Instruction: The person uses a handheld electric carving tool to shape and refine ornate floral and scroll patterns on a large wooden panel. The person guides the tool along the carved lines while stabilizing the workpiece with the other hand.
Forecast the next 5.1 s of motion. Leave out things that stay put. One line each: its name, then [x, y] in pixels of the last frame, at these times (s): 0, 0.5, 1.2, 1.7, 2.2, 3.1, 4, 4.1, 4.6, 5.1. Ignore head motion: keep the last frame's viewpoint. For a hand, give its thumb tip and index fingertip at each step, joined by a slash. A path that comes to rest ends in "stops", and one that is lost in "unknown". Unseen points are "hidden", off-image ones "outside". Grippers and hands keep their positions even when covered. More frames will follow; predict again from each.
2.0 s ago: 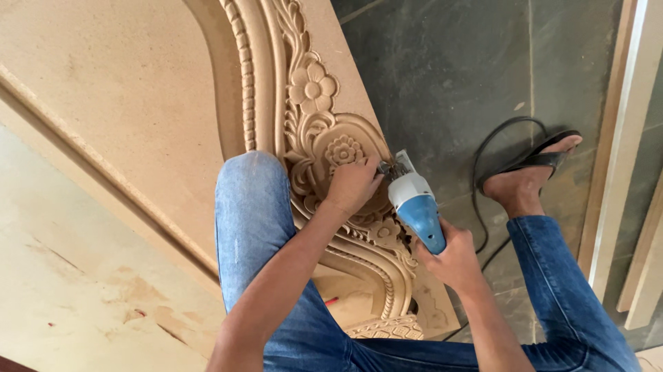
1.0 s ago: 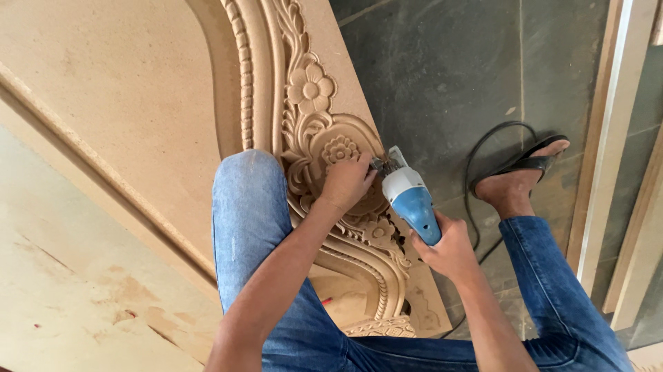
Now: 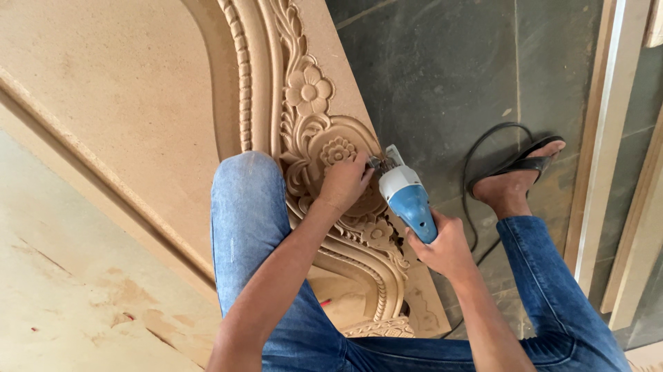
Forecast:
blue and grey electric jigsaw: [406, 195] [407, 194] [405, 191] [404, 190] [407, 196] [404, 189] [404, 185] [404, 184] [404, 189] [401, 181]
right hand: [409, 229]/[414, 223] [409, 227]/[416, 221] [408, 227]/[414, 221] [407, 225]/[413, 220] [408, 231]/[416, 224] [405, 225]/[412, 219] [404, 222]/[410, 213] [405, 221]/[411, 212] [406, 225]/[413, 216] [405, 220]/[411, 208]

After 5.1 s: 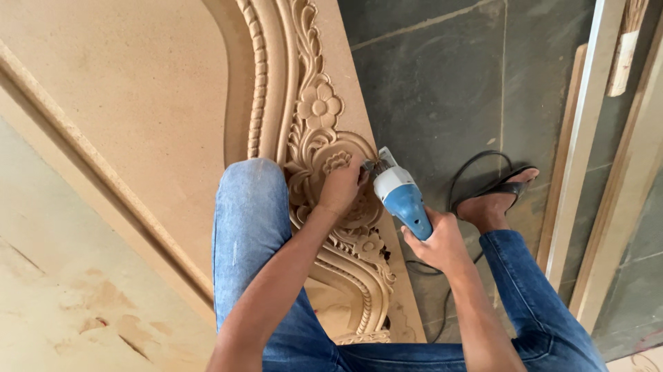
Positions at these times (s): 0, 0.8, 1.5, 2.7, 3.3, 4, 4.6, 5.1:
right hand: [405, 228]/[410, 218] [403, 226]/[408, 219] [395, 239]/[405, 232] [394, 235]/[406, 238] [393, 232]/[404, 233] [390, 232]/[398, 226] [390, 228]/[399, 222] [389, 225]/[397, 223]

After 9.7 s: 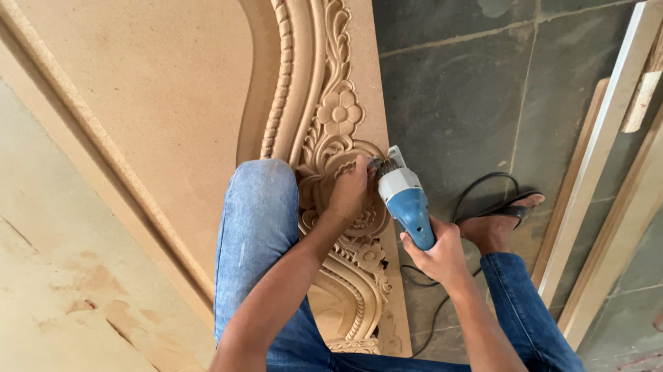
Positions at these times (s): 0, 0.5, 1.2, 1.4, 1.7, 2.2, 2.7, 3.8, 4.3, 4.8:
left hand: [372, 171]/[366, 164] [374, 171]/[367, 168] [370, 173]/[368, 162] [369, 173]/[367, 163] [369, 172]/[367, 164] [369, 171]/[365, 164] [343, 154]/[322, 129] [343, 155]/[324, 130] stops
right hand: [404, 235]/[408, 226] [404, 237]/[411, 232] [403, 234]/[410, 230] [404, 234]/[410, 229] [403, 233]/[409, 228] [406, 233]/[411, 226] [407, 230]/[418, 225] [412, 221]/[428, 225] [415, 219]/[429, 220] [414, 217]/[427, 216]

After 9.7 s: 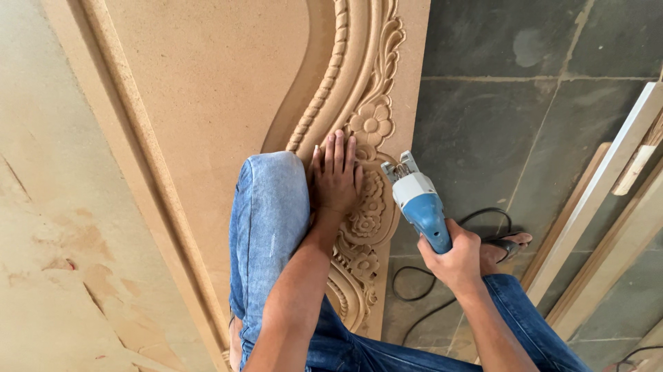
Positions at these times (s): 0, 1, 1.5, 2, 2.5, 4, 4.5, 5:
blue and grey electric jigsaw: [420, 202] [424, 205] [424, 200] [422, 196] [422, 194] [420, 194] [420, 188] [420, 187]
left hand: [361, 167]/[351, 137] [361, 167]/[353, 137] [363, 165]/[354, 135] [362, 164]/[354, 134] [362, 164]/[354, 135] [350, 151]/[333, 123] stops
right hand: [422, 235]/[433, 233] [424, 235]/[435, 232] [426, 230]/[437, 229] [425, 227]/[435, 225] [427, 226]/[437, 222] [425, 224]/[435, 218] [427, 219]/[439, 214] [430, 218]/[441, 212]

